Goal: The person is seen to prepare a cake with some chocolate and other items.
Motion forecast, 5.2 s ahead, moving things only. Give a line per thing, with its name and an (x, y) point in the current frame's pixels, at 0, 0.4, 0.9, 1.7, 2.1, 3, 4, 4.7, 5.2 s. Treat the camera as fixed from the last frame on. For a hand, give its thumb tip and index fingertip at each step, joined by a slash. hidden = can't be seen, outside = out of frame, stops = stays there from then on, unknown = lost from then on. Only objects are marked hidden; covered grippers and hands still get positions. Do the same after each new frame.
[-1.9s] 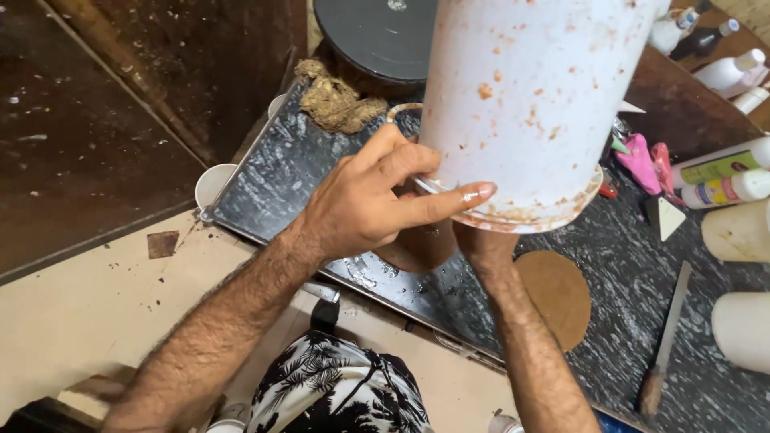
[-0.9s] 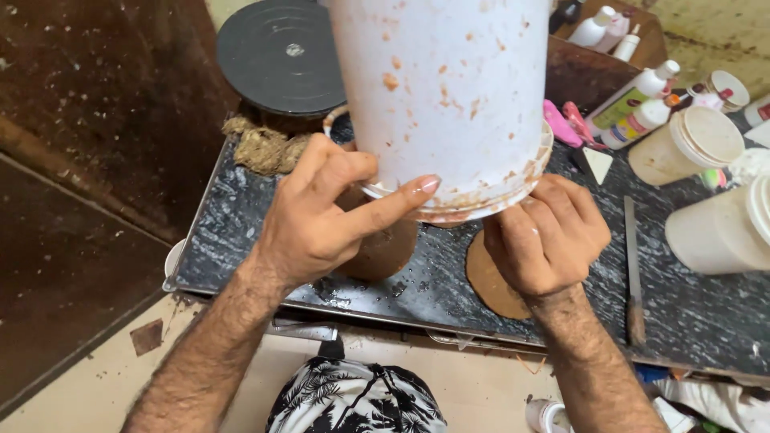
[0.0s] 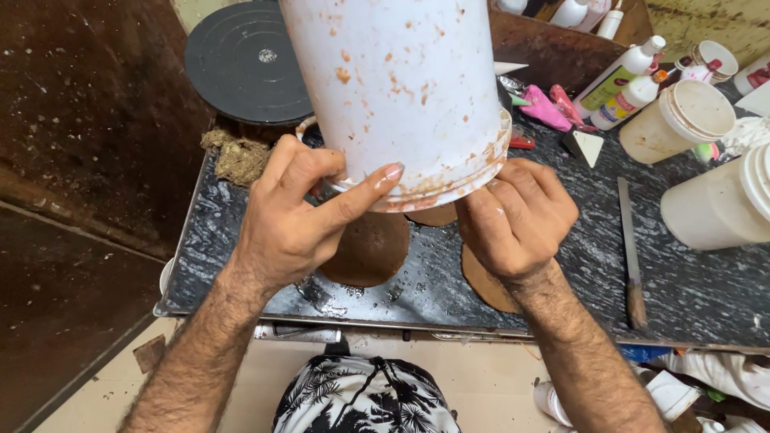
stained white plastic bucket: (399, 90) (396, 94) (403, 103) (437, 150) (428, 171) (416, 177) outside outside outside
left hand: (355, 190)/(395, 178) (349, 193)/(395, 174) (355, 190)/(397, 172) (408, 249)/(433, 222) (389, 269)/(423, 246) (382, 275)/(406, 252) outside/(652, 414) unknown
right hand: (461, 172)/(470, 183) (460, 171)/(469, 183) (460, 172)/(469, 183) (493, 223)/(501, 229) (487, 243)/(492, 248) (475, 252)/(479, 247) outside outside outside

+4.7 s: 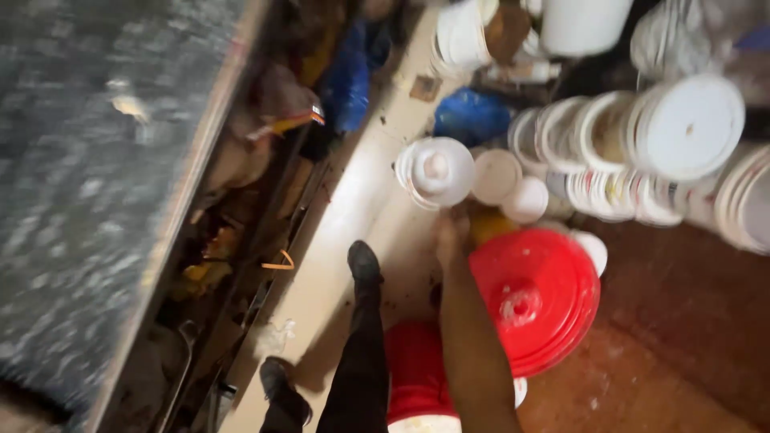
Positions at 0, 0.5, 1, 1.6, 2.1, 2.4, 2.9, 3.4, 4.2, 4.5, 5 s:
long knife with red handle: outside outside outside outside outside outside (129, 289) outside outside outside (16, 428)
right hand: (444, 207)/(443, 205) (340, 325)/(345, 315) (196, 234)/(188, 199) outside outside (58, 273)/(43, 242) (221, 373)/(210, 337) outside outside outside outside

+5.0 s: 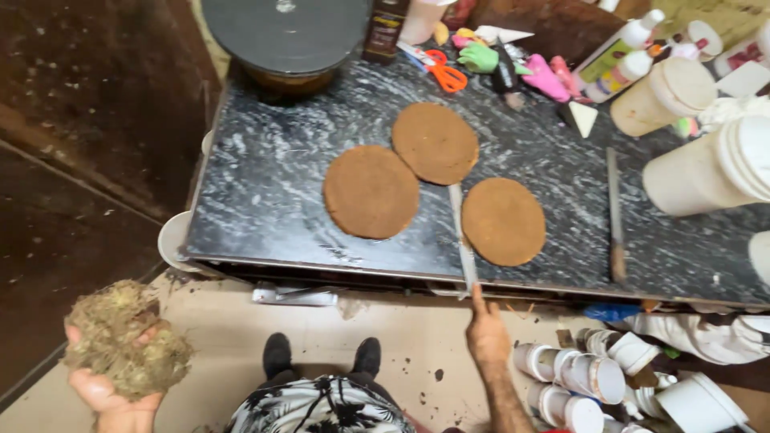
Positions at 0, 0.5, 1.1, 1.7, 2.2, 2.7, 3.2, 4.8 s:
brown fibrous cleaning rag: (128, 340) (138, 372) (77, 387) outside (56, 378) (80, 380) (108, 382) hidden
long knife with red handle: (462, 238) (546, 219) (370, 256) (271, 177) (269, 232) (553, 212) (482, 258) (475, 253)
left hand: (67, 335)/(108, 309) (122, 347)/(163, 315) (14, 393)/(56, 357) outside outside/(38, 341) unknown
right hand: (474, 310)/(473, 282) (547, 279)/(547, 264) (376, 307)/(374, 309) (361, 295)/(350, 247) (344, 311)/(326, 280) (533, 288)/(539, 266) (471, 285)/(460, 293) (472, 299)/(473, 273)

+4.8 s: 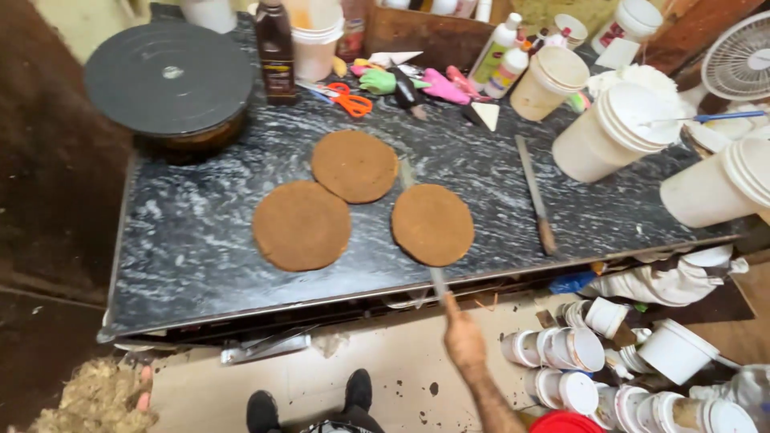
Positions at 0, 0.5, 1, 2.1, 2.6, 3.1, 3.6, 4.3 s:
brown fibrous cleaning rag: hidden hidden hidden outside (117, 395) outside (254, 284) (585, 276)
long knife with red handle: (436, 274) (524, 240) (418, 246) (227, 340) (2, 345) (145, 391) (537, 262) (584, 181)
right hand: (451, 319)/(447, 293) (526, 294)/(517, 297) (422, 315)/(422, 318) (319, 394)/(325, 387) (184, 402)/(186, 392) (261, 408)/(270, 401) (555, 340)/(557, 316) (574, 297)/(559, 281)

